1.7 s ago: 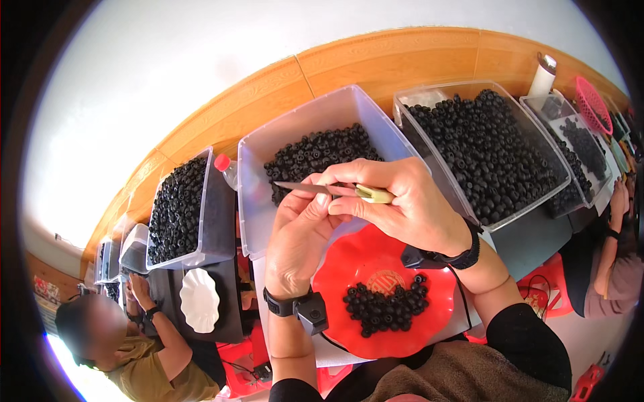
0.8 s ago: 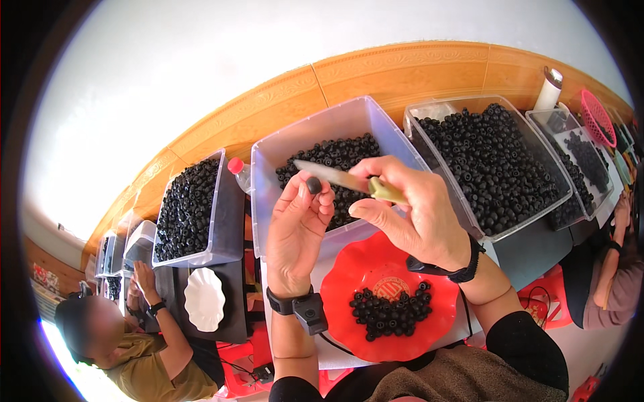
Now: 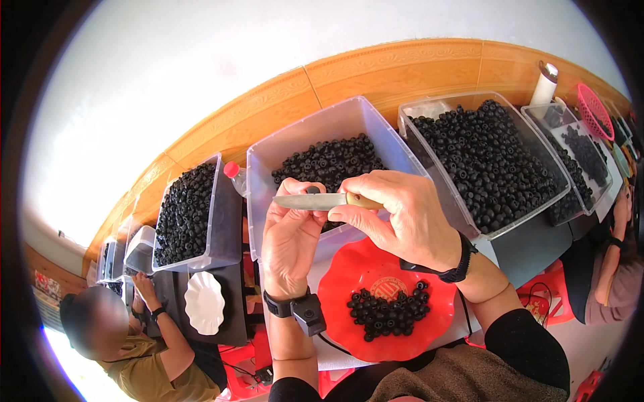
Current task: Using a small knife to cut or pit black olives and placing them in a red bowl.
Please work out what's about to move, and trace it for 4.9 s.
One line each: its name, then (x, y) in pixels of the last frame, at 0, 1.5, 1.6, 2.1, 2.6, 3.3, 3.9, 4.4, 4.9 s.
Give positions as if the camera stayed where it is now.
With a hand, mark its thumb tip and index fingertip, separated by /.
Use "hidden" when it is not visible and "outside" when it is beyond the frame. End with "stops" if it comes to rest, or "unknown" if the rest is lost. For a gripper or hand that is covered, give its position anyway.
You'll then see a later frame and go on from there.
small knife with pale green handle: (340, 201) (352, 163) (350, 192) (392, 192) (423, 152) (455, 160) (486, 170) (453, 177) (437, 167)
black olive: (313, 192) (350, 215) (349, 206) (368, 239) (310, 230) hidden hidden hidden hidden
left hand: (303, 197)/(304, 186) (340, 216)/(334, 207) (340, 207)/(331, 183) (354, 243)/(356, 194) (300, 237)/(290, 205) (411, 289)/(422, 276) (418, 300)/(425, 273) (415, 301)/(419, 287) (361, 207)/(373, 206)
right hand: (343, 216)/(353, 193) (360, 183)/(359, 173) (345, 210)/(341, 198) (367, 221)/(350, 223) (390, 155)/(369, 192) (499, 186)/(462, 197) (442, 165)/(417, 196) (410, 177)/(391, 202) (400, 183)/(395, 198)

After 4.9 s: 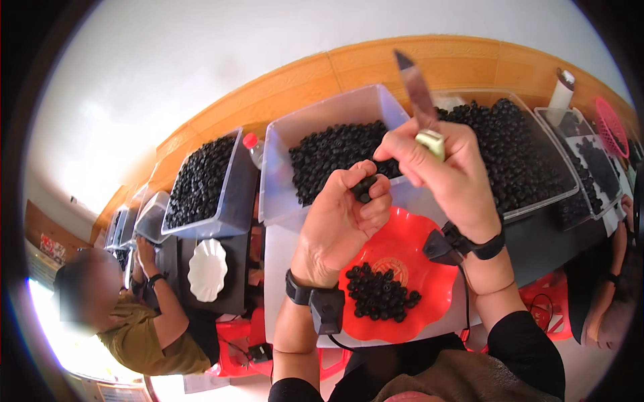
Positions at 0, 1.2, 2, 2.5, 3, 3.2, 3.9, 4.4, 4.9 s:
small knife with pale green handle: (428, 129) (387, 177) (409, 149) (424, 135) (425, 127) (425, 134) (375, 148) (368, 165) (348, 157)
black olive: hidden hidden (371, 155) (388, 143) (390, 147) (382, 144) (349, 157) (340, 161) (326, 148)
handful of black olives: (365, 188) (356, 184) (359, 183) hidden hidden hidden (333, 193) (328, 188) (315, 183)
left hand: (359, 170)/(372, 171) (345, 156)/(361, 152) (346, 146)/(365, 148) (360, 147)/(369, 148) (372, 166)/(360, 158) (367, 162)/(360, 153) (336, 155)/(357, 152) (324, 155)/(346, 149) (314, 152)/(324, 142)
right hand: (391, 139)/(388, 158) (361, 181)/(355, 167) (373, 156)/(376, 147) (394, 139)/(393, 139) (404, 125)/(396, 137) (394, 137)/(392, 147) (350, 166)/(342, 147) (345, 167)/(339, 148) (346, 169)/(360, 157)

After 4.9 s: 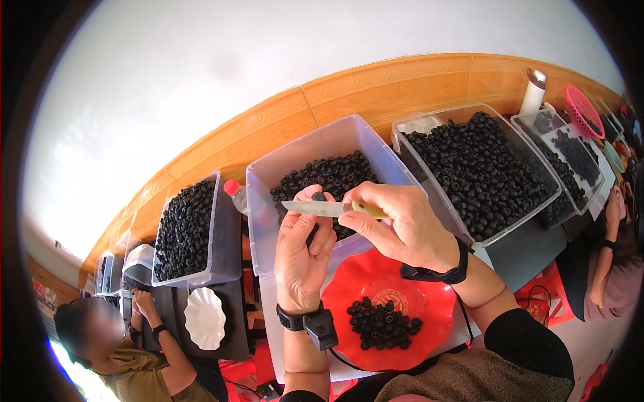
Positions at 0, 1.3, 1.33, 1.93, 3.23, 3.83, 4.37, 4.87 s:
small knife with pale green handle: (344, 209) (354, 180) (353, 181) (360, 214) (361, 215) (345, 213) stops
black olive: (319, 199) (340, 215) (333, 213) (340, 207) (336, 206) (315, 203) stops
handful of black olives: (312, 236) hidden hidden (330, 246) (324, 248) (311, 245) stops
left hand: (307, 205)/(316, 192) (326, 213)/(330, 209) (324, 212)/(327, 207) (328, 213)/(342, 210) (324, 211)/(339, 206) (305, 205)/(321, 196) stops
right hand: (345, 223)/(355, 206) (355, 190)/(364, 185) (354, 191)/(361, 185) (342, 224)/(336, 201) (346, 221)/(336, 194) (346, 223)/(357, 209) stops

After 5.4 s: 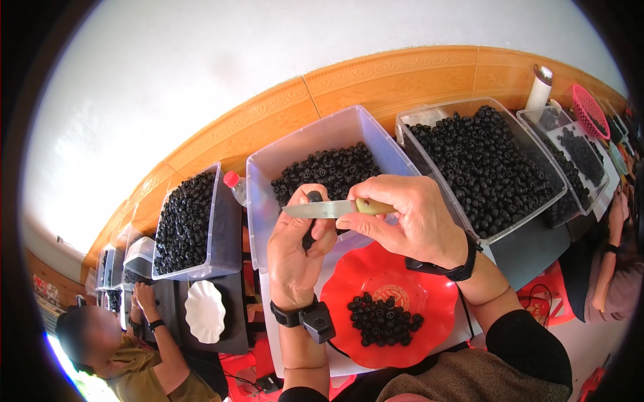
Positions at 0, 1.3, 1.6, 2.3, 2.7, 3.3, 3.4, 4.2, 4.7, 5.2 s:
small knife with pale green handle: (348, 208) (362, 187) (369, 177) (349, 212) (350, 210) (359, 206) (381, 180) (372, 184) (368, 206) (362, 216)
black olive: (314, 198) (344, 207) (328, 199) (312, 192) hidden hidden hidden hidden hidden hidden
black olive: hidden hidden hidden hidden (314, 218) (336, 215) (347, 205) (332, 209) stops
black olive: hidden hidden hidden hidden (315, 231) (332, 240) (331, 239) (307, 242) hidden hidden
handful of black olives: (308, 239) (328, 245) (318, 240) (308, 236) hidden hidden hidden hidden hidden hidden
left hand: (301, 199)/(319, 198) (332, 201)/(353, 202) (317, 196)/(335, 197) (301, 190)/(318, 187) (282, 187)/(316, 179) (315, 190)/(342, 181) (314, 192)/(340, 182) (337, 209)/(334, 196) (335, 215)/(311, 170) (331, 216)/(331, 188)
right hand: (349, 221)/(361, 203) (352, 204)/(349, 208) (359, 189)/(362, 196) (340, 225)/(358, 220) (343, 219)/(352, 207) (344, 221)/(341, 213) (354, 205)/(348, 211) (350, 205)/(347, 215) (344, 218)/(336, 190) (348, 221)/(334, 196)

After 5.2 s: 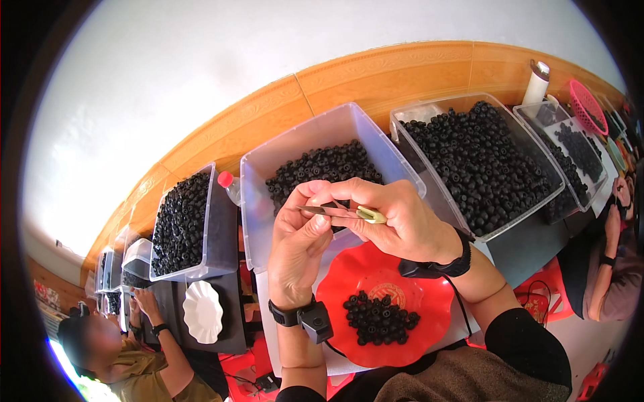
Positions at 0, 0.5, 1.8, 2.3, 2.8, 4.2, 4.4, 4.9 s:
small knife with pale green handle: (355, 214) (355, 216) (339, 202) (340, 201) (363, 167) (393, 196) (394, 194) (381, 186)
black olive: (329, 209) (334, 206) (312, 193) (308, 194) (298, 204) (350, 189) (350, 188) (337, 188)
left hand: (324, 215)/(325, 186) (327, 211)/(329, 195) (305, 203)/(301, 188) (304, 204)/(296, 190) (292, 205)/(280, 185) (341, 193)/(336, 172) (341, 193)/(338, 171) (319, 194)/(320, 174)
right hand: (341, 220)/(327, 194) (345, 215)/(327, 194) (337, 217)/(352, 199) (337, 215)/(351, 199) (350, 183)/(368, 177) (358, 199)/(362, 188) (357, 198)/(364, 189) (348, 195)/(356, 177)

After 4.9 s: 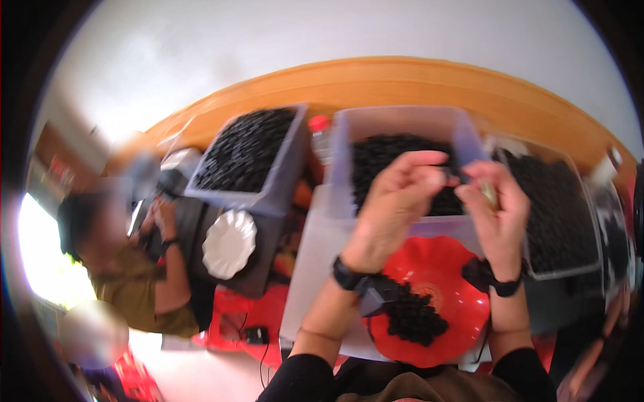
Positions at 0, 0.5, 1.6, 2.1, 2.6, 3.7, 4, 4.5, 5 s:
small knife with pale green handle: (488, 193) (451, 193) (450, 188) (456, 187) (477, 186) (426, 230) (454, 208) (455, 208) (471, 179)
black olive: (450, 178) (426, 175) (417, 167) (433, 187) (458, 214) hidden hidden hidden hidden
black olive: hidden hidden hidden hidden hidden (424, 214) (450, 181) (445, 183) (433, 177)
left hand: (433, 176)/(437, 159) (417, 180)/(421, 164) (411, 171)/(405, 141) (433, 186)/(423, 154) (453, 212)/(452, 175) (430, 164)/(447, 166) (437, 173)/(448, 177) (441, 177)/(447, 170) (424, 176)/(435, 161)
right hand: (457, 188)/(470, 175) (447, 203)/(460, 195) (444, 200)/(457, 197) (448, 196)/(452, 187) (466, 197)/(455, 209) (426, 233)/(430, 208) (443, 201)/(459, 174) (450, 201)/(454, 170) (461, 192)/(472, 184)

